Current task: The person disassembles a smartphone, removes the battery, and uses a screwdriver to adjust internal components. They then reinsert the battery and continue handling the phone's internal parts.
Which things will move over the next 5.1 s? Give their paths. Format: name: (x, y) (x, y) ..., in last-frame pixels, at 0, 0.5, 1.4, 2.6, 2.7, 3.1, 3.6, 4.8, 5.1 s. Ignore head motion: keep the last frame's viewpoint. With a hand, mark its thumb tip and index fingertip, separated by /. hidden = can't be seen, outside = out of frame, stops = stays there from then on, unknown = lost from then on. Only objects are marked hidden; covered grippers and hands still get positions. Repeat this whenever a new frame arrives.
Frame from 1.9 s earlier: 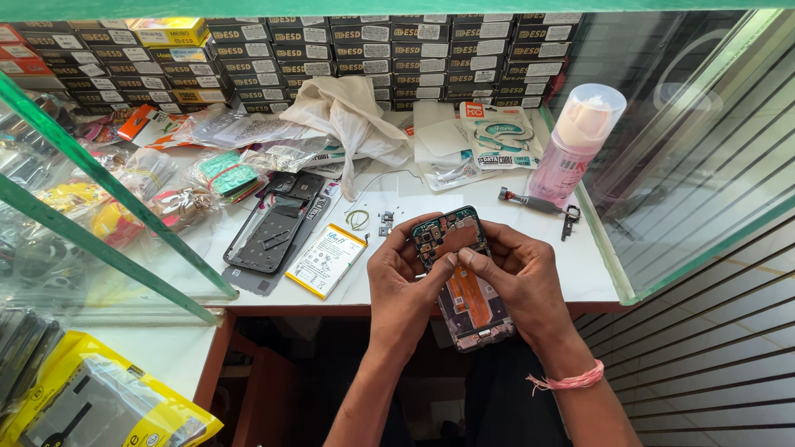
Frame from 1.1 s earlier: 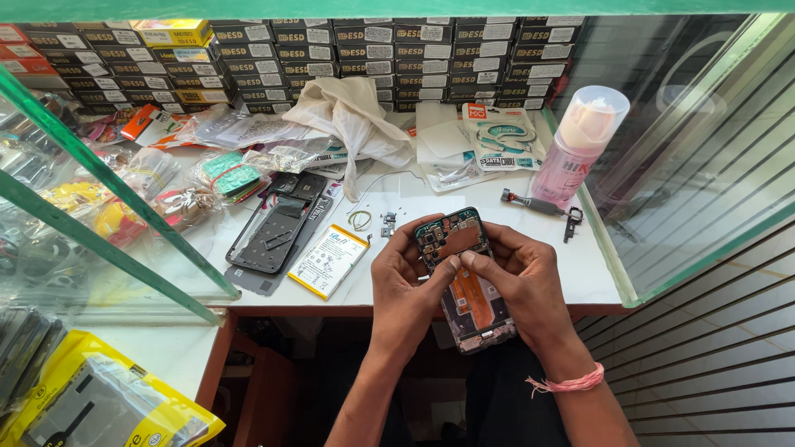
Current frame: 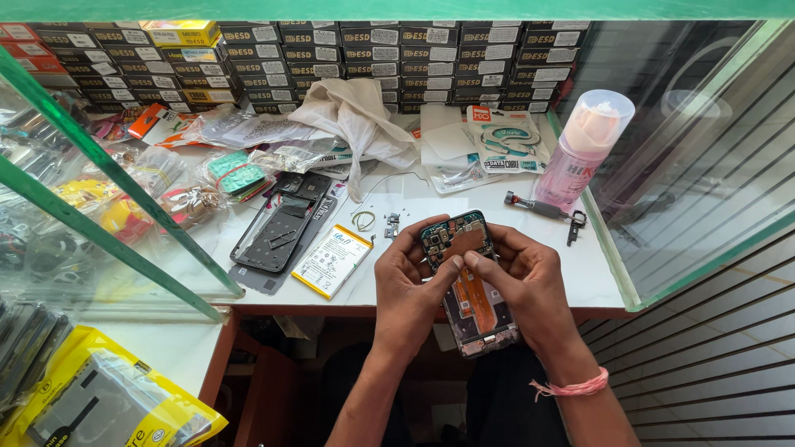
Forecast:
left hand: (464, 259)/(447, 218) (454, 248)/(432, 206) (455, 243)/(449, 223) (453, 246)/(447, 227) (451, 245)/(446, 227) (449, 245)/(448, 229) (452, 246)/(446, 227) stops
right hand: (471, 260)/(469, 230) (475, 257)/(460, 239) (468, 258)/(457, 251) stops

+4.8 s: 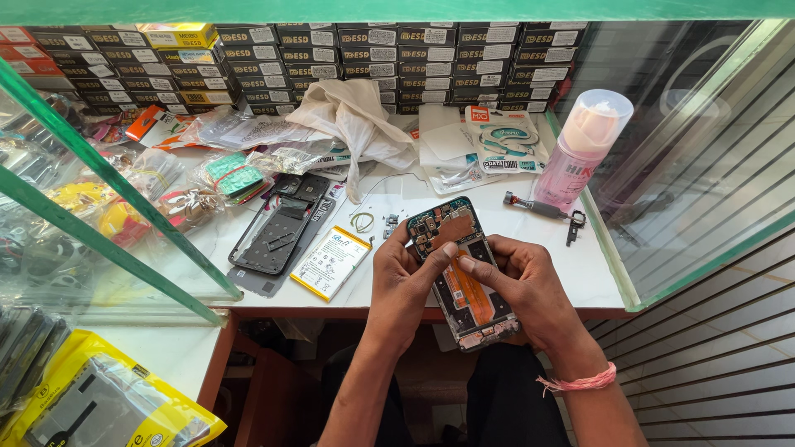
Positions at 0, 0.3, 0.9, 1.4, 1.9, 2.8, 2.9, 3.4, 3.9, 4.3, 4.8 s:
right hand: (466, 264)/(457, 252) (466, 263)/(457, 253) (466, 265)/(458, 253) (463, 268)/(456, 257) (465, 261)/(456, 255) (507, 227)/(467, 253) (492, 241)/(463, 250) (463, 262)/(455, 255) (473, 250)/(459, 254) (466, 258)/(456, 254) (464, 262)/(456, 256)

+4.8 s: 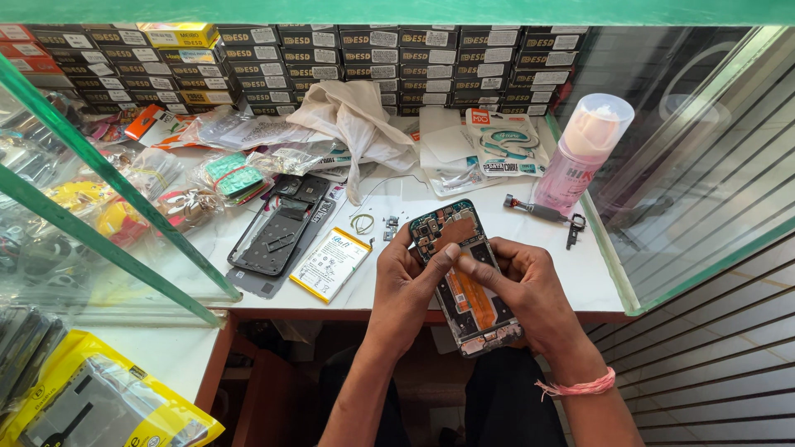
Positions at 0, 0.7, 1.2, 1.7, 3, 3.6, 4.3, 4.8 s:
right hand: (465, 266)/(457, 260) (468, 254)/(461, 264) (465, 252)/(462, 269) (468, 262)/(461, 266) (466, 262)/(461, 265) (474, 263)/(465, 274) stops

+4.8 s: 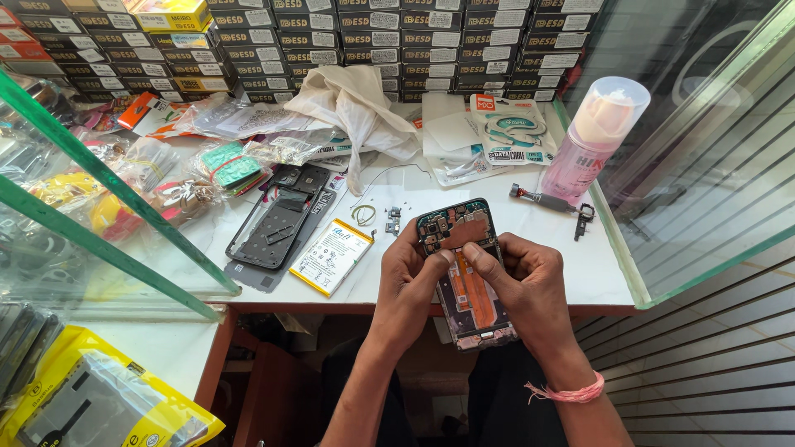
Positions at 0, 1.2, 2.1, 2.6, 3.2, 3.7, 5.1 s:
left hand: (449, 251)/(455, 231) (433, 226)/(453, 234) (442, 244)/(450, 228) (440, 253)/(449, 231) (440, 254)/(449, 231) (440, 252)/(445, 222) (438, 251)/(443, 221)
right hand: (470, 252)/(468, 263) (457, 265)/(459, 266) (461, 260)/(460, 261) (461, 259)/(459, 259) (463, 259)/(461, 259) (463, 257)/(461, 262) (470, 250)/(463, 259)

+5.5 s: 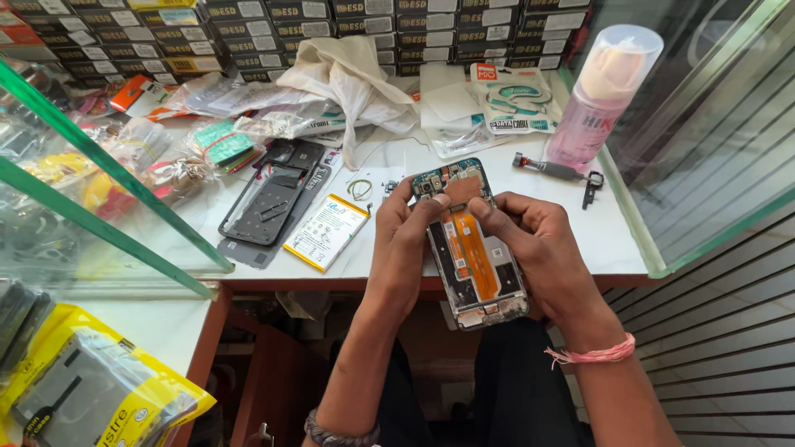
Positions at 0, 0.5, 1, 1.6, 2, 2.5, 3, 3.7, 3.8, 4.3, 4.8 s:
opened smartphone with exposed circuit board and orange flex cable: (470, 242) (474, 240) (475, 242) (473, 241) (472, 242) (471, 241) (471, 241) (451, 215) (459, 202) (475, 203) (474, 204)
left hand: (439, 197)/(449, 186) (443, 194)/(453, 182) (447, 194)/(455, 184) (444, 195)/(454, 185) (443, 197)/(451, 186) (441, 194)/(448, 176) (444, 195)/(442, 176) (414, 182)/(411, 168) (418, 180)/(416, 164) (436, 187)/(428, 165) (437, 191)/(428, 167)
right hand: (481, 208)/(465, 219) (492, 197)/(472, 210) (492, 195)/(473, 213) (493, 191)/(471, 211) (491, 196)/(469, 212) (484, 202)/(469, 214) (482, 205)/(467, 212) (465, 227)/(468, 184) (476, 215)/(479, 173) (493, 210)/(487, 174) (496, 197)/(487, 174)

